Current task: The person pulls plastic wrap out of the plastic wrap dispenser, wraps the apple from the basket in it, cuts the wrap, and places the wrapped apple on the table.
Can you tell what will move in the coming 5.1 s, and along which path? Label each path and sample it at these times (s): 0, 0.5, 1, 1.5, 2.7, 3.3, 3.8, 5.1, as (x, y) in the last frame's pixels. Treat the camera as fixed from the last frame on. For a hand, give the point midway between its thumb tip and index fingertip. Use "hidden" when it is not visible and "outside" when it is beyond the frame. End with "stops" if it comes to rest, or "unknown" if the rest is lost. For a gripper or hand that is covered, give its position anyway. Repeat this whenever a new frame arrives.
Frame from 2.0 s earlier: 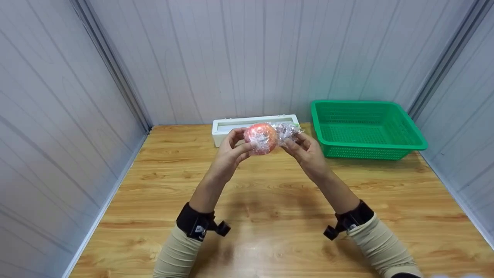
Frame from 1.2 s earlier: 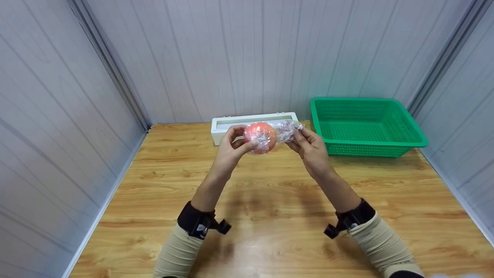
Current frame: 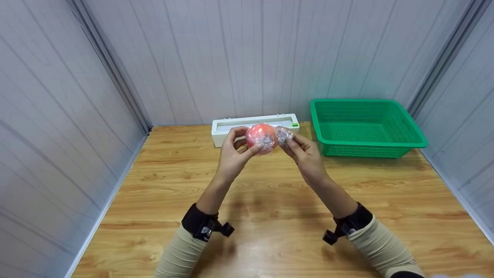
red apple in plastic wrap: (262, 138) (263, 139) (265, 141) (266, 142) (271, 146) (273, 146) (274, 151) (269, 149)
left hand: (253, 136) (255, 138) (257, 141) (260, 143) (263, 144) (268, 146) (273, 150) (264, 143)
right hand: (282, 132) (276, 136) (269, 143) (268, 145) (276, 139) (277, 138) (276, 141) (268, 156)

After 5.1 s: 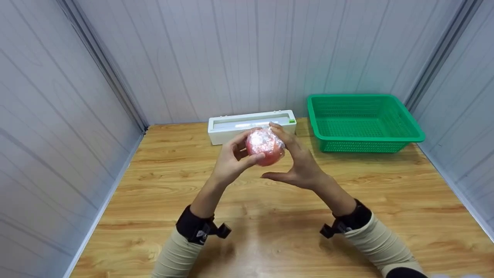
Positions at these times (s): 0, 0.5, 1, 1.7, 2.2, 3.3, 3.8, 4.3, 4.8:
red apple in plastic wrap: (265, 146) (268, 148) (268, 147) (269, 144) (268, 143) (268, 145) (270, 155) (270, 165) (268, 170)
left hand: (260, 140) (263, 141) (256, 138) (261, 142) (260, 143) (260, 145) (261, 153) (262, 163) (262, 168)
right hand: (265, 153) (266, 149) (267, 147) (267, 144) (267, 144) (274, 144) (276, 154) (275, 163) (273, 169)

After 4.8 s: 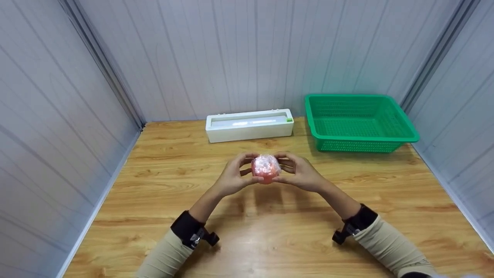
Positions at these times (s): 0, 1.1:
red apple in plastic wrap: (266, 168) (269, 186)
left hand: (259, 166) (260, 184)
right hand: (270, 167) (272, 183)

